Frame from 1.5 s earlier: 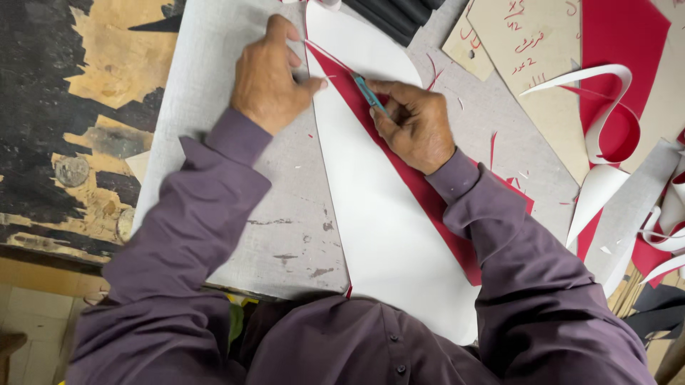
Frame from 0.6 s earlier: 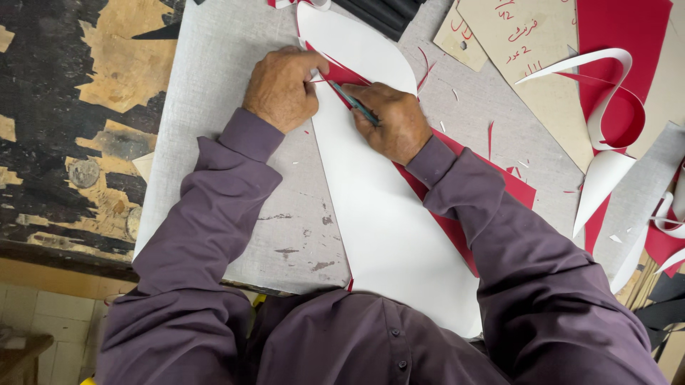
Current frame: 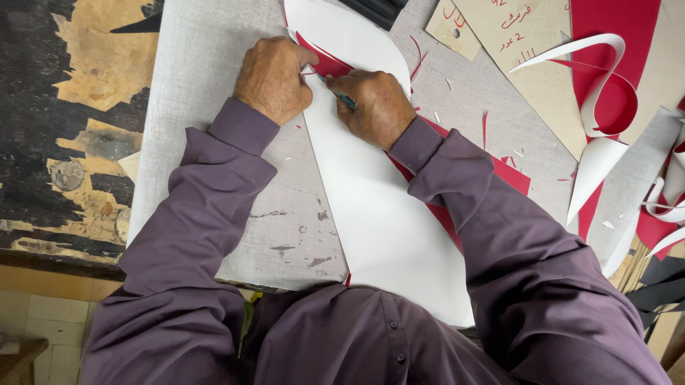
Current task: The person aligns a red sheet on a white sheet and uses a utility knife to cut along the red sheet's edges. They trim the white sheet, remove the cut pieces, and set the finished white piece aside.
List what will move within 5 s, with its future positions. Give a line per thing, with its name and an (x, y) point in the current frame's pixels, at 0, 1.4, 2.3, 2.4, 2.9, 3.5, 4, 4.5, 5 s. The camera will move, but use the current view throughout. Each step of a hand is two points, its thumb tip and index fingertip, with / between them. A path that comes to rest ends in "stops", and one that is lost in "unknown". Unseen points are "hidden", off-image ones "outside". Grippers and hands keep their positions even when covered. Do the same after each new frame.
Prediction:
teal utility knife: (342, 97) (407, 182) hidden hidden hidden hidden hidden (476, 290) (450, 268)
left hand: (298, 77)/(311, 59) (287, 86)/(306, 67) (378, 190)/(388, 148) (377, 189)/(386, 148) (383, 195)/(387, 153) (388, 198)/(386, 154) (391, 199)/(385, 155) (407, 204)/(416, 181) (461, 260)/(486, 258)
right hand: (342, 104)/(328, 83) (404, 181)/(398, 173) (421, 209)/(413, 198) (426, 215)/(418, 206) (444, 246)/(440, 239) (457, 276)/(454, 262) (470, 297)/(464, 277) (484, 302)/(494, 282) (459, 267)/(487, 271)

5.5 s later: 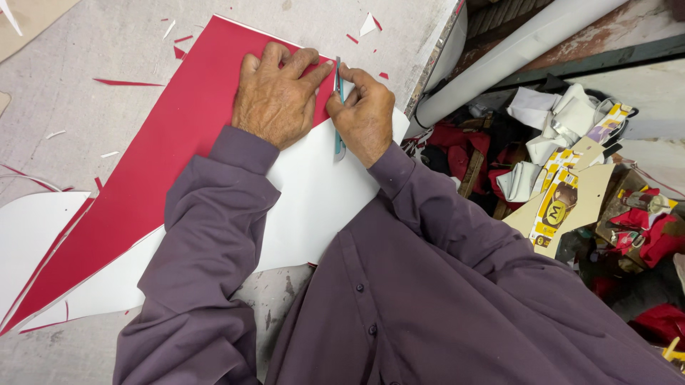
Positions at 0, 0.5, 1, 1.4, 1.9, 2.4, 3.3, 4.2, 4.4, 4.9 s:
teal utility knife: (338, 107) (342, 151) (378, 156) (347, 1) outside outside stops
red tapered pattern piece: (177, 139) (177, 139) (177, 139) (177, 139) (175, 105) outside hidden hidden hidden hidden
curved white offcut: (34, 237) (34, 237) (34, 237) (34, 237) (34, 237) (34, 237) (34, 237) (284, 81) outside outside
left hand: (309, 90)/(326, 63) (307, 90)/(322, 65) (313, 95)/(322, 63) (326, 114)/(305, 70) (267, 99)/(246, 88) (152, 165)/(100, 163) (50, 289)/outside (274, 118)/(233, 95) (227, 166)/(168, 158) (222, 239)/(181, 254)
right hand: (333, 98)/(339, 71) (334, 140)/(335, 116) (358, 148)/(347, 131) (339, 10)/outside outside outside outside (276, 74)/(263, 63) outside outside

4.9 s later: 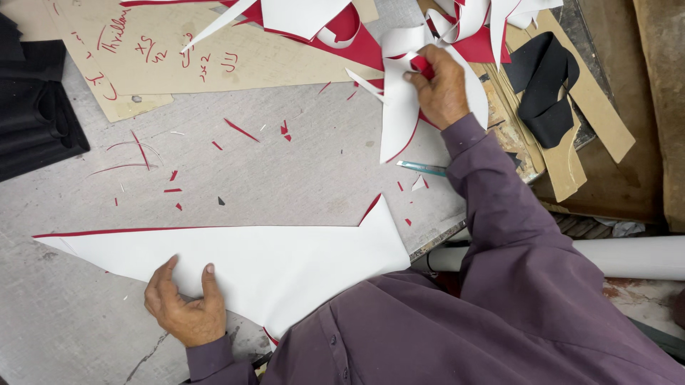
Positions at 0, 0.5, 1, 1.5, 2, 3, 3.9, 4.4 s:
large white sheet with red backing: (273, 267) (279, 262) (270, 264) (273, 252) (283, 215) (295, 260) stops
curved white offcut: (400, 102) (426, 70) (451, 38) (476, 7) stops
stack of white and red cut panels: (300, 16) (300, 16) (300, 16) (300, 16) (300, 16) hidden hidden (175, 57)
left hand: (212, 269)/(175, 261) (176, 263)/(105, 263) (144, 247)/(125, 239) (50, 232)/(27, 223) (81, 197)/(12, 195) (219, 201)/(189, 187) stops

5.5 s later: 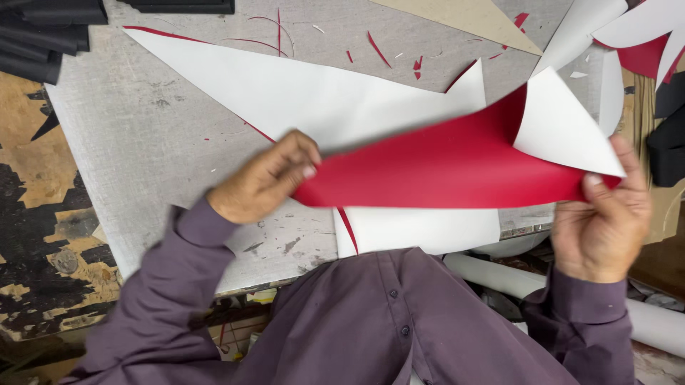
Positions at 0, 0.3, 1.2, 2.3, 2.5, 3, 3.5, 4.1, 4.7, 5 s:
red tapered pattern piece: (460, 166) (368, 138) (375, 125) (358, 121) (357, 121) (357, 127) (357, 123) (375, 124) (365, 123) (366, 120)
left hand: (312, 176)/(316, 171) (270, 95)/(262, 76) (173, 44)/(167, 34) (256, 107)/(251, 74) (297, 119)/(282, 81) (382, 168)/(387, 111) (382, 166)/(387, 110) (373, 159)/(366, 100) (287, 116)/(256, 65) (289, 112)/(268, 61)
right hand: (582, 178)/(605, 148) (456, 191)/(462, 176) (478, 147)/(478, 139) (479, 145)/(480, 138) (478, 145)/(479, 140) (477, 103)/(484, 100) (481, 123)/(487, 122) (473, 127)/(481, 128) stops

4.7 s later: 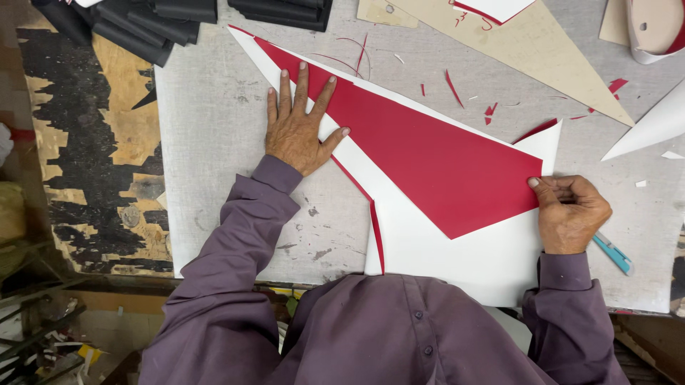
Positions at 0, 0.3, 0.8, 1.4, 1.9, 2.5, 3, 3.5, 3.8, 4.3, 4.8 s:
red tapered pattern piece: (423, 155) (423, 153) (423, 153) (411, 172) (432, 176) (418, 157) (396, 155) (416, 156) (420, 154) (424, 151) (426, 151)
left hand: (349, 133)/(332, 81) (352, 130)/(344, 80) (378, 138)/(380, 104) (374, 131)/(374, 106) (374, 131)/(369, 115) (374, 130)/(377, 86) (413, 183)/(420, 134) (410, 176)/(404, 119) (369, 127)/(326, 64) (278, 73)/(257, 39) (251, 45)/(241, 32)
right hand: (534, 182)/(543, 189) (535, 178)/(543, 187) (463, 147)/(485, 120) (404, 138)/(407, 120) (363, 83)/(353, 79) (503, 155)/(510, 120) (491, 204)/(514, 182) (500, 200)/(518, 181) stops

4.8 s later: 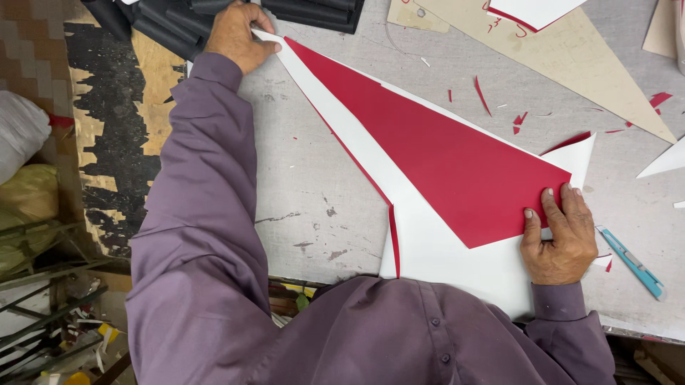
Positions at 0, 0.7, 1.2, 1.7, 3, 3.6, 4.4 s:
red tapered pattern piece: (449, 158) (449, 159) (429, 160) (422, 154) stops
large white sheet with red backing: (433, 237) (423, 248) (423, 248) (423, 248) (423, 248) (438, 269) (442, 275)
left hand: (279, 44)/(270, 32) (299, 45)/(292, 35) unknown
right hand: (529, 210)/(547, 197) (528, 210)/(546, 198) (533, 212)/(533, 204) (526, 205)/(524, 200) (498, 237)/(512, 226) (462, 262)/(476, 244) (460, 272)/(470, 261)

